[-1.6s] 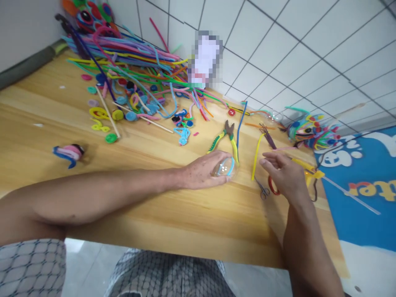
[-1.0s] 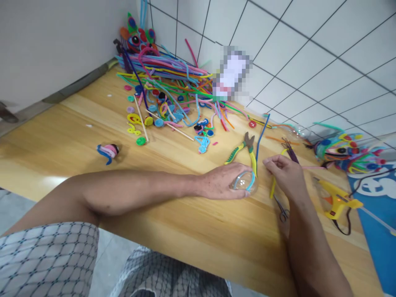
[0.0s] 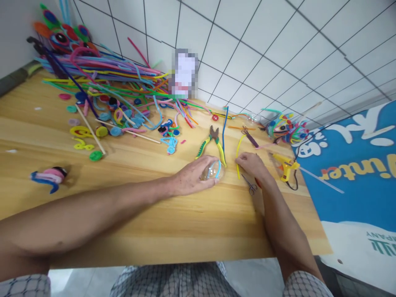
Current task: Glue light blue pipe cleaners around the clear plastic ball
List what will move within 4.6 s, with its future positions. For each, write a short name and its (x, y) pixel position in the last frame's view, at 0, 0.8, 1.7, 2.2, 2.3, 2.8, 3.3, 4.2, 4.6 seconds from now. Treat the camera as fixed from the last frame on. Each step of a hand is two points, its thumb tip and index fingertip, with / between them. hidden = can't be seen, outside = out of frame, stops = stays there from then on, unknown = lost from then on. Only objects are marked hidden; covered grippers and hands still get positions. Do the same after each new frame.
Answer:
long light blue pipe cleaner: (134, 109) (134, 109) (124, 109) (98, 47) outside (242, 110) (272, 133) (270, 138) (271, 143)
left hand: (216, 181)/(220, 163) (220, 183)/(221, 165) (223, 184)/(225, 158) (224, 184)/(224, 161) (224, 183)/(223, 161) (218, 180)/(220, 166) stops
right hand: (237, 159)/(238, 164) (216, 132)/(219, 136) (140, 116)/(144, 114) (119, 57)/(131, 63) (129, 27)/(144, 40) (225, 143)/(230, 146) (231, 164)/(234, 163) (227, 164)/(228, 167) (221, 170)/(226, 168)

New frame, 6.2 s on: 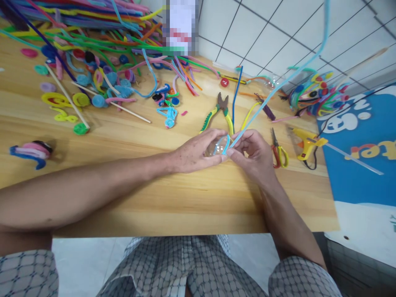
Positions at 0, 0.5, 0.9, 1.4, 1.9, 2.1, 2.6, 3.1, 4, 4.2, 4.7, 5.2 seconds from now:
long light blue pipe cleaner: (288, 79) (287, 75) (288, 76) (289, 74) (287, 74) (286, 74) (284, 75) (291, 81) (274, 88) (271, 81) (269, 93) (270, 92)
right hand: (221, 150)/(236, 145) (223, 151)/(234, 144) (223, 151)/(236, 145) (223, 151)/(233, 143) (222, 151)/(232, 141) (221, 151)/(232, 141) (222, 150)/(233, 143) (223, 150)/(235, 145) (224, 145)/(233, 144) (225, 145)/(233, 143) (235, 139)/(242, 136) (219, 164)/(235, 142)

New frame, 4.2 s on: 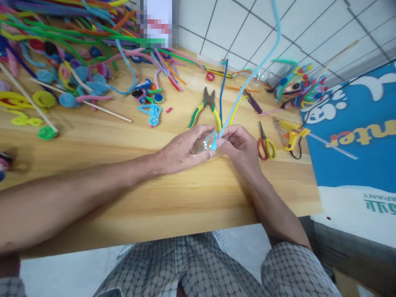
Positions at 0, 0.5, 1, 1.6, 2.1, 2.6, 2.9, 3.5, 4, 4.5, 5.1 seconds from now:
long light blue pipe cleaner: (254, 73) (253, 85) (254, 85) (248, 87) (248, 86) (230, 72) (226, 69) (218, 87) (226, 94) (222, 92) (229, 87)
left hand: (214, 155)/(217, 132) (213, 154)/(216, 133) (213, 156)/(216, 133) (214, 155)/(216, 133) (214, 153)/(215, 132) (211, 144)/(211, 125) (210, 142)/(209, 124) (204, 133)/(207, 124) (206, 138)/(209, 130) (207, 123)/(211, 124) (210, 144)/(209, 129)
right hand: (212, 141)/(221, 139) (223, 134)/(229, 131) (209, 161)/(222, 137) (222, 148)/(221, 141) (225, 141)/(225, 139) (220, 151)/(226, 158) (238, 142)/(246, 130) (254, 130)/(256, 119) (232, 152)/(230, 160) (219, 153)/(235, 124) (239, 142)/(236, 135)

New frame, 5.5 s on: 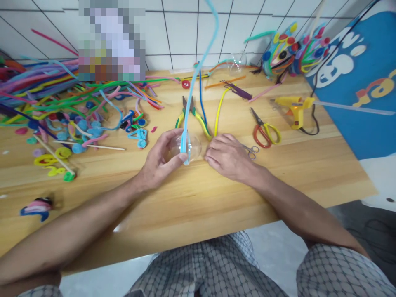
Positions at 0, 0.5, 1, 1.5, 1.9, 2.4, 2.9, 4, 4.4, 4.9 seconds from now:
long light blue pipe cleaner: (199, 68) (209, 82) (207, 87) (200, 87) (190, 84) (192, 98) (193, 108) (183, 111) (183, 114) (183, 116)
left hand: (187, 157)/(182, 132) (191, 158)/(187, 135) (194, 159)/(192, 138) (194, 161)/(194, 137) (194, 161)/(193, 138) (194, 160)/(194, 137) (194, 160)/(194, 137) (194, 159)/(193, 136) (193, 159)/(193, 136) (187, 153)/(192, 135)
right hand: (207, 153)/(206, 158) (211, 153)/(206, 157) (212, 142)/(216, 140) (197, 161)/(189, 139) (196, 163)/(188, 138) (197, 163)/(187, 141) (196, 163)/(185, 142) (194, 164)/(186, 145) (194, 164)/(187, 150) (194, 164)/(186, 150)

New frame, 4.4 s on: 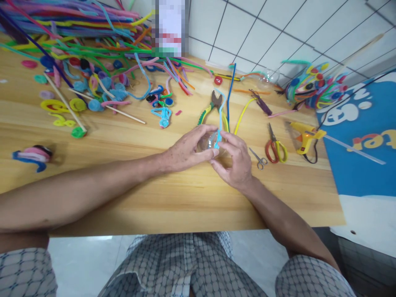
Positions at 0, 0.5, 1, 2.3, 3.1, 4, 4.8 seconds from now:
long light blue pipe cleaner: (222, 107) (222, 109) (221, 110) (237, 104) (222, 112) (226, 110) (226, 113)
left hand: (217, 153)/(220, 132) (215, 145)/(220, 130) (217, 151)/(220, 132) (216, 153)/(220, 133) (217, 161)/(222, 133) (219, 156)/(221, 134) (216, 159)/(222, 136)
right hand: (211, 158)/(216, 143) (211, 158)/(216, 142) (210, 158)/(216, 143) (210, 160)/(218, 140) (209, 161)/(221, 135) (210, 162)/(218, 139) (210, 162)/(221, 137)

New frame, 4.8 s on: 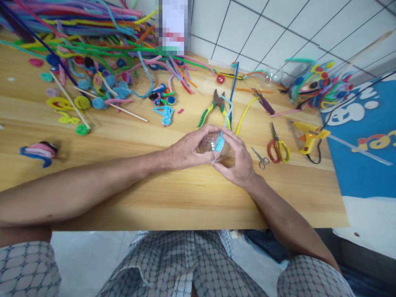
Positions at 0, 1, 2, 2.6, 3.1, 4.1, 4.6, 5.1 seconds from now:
clear plastic ball with light blue trim: (215, 145) (215, 145) (216, 143) (215, 142) (214, 138) stops
long light blue pipe cleaner: (229, 111) (234, 113) (238, 77) (246, 97) (244, 89) (240, 76) (243, 82) (238, 77)
yellow hot glue gun: (312, 136) (312, 136) (312, 136) (312, 136) (312, 136) (312, 136) (306, 127) (301, 119)
left hand: (218, 158)/(224, 134) (220, 157)/(225, 132) (216, 152)/(222, 130) (218, 153)/(223, 130) (219, 150)/(225, 126) (218, 152)/(219, 126) stops
right hand: (212, 161)/(224, 136) (212, 159)/(222, 135) (213, 162)/(230, 134) (226, 142)/(229, 131) (219, 142)/(219, 132) (250, 133)/(251, 129) unknown

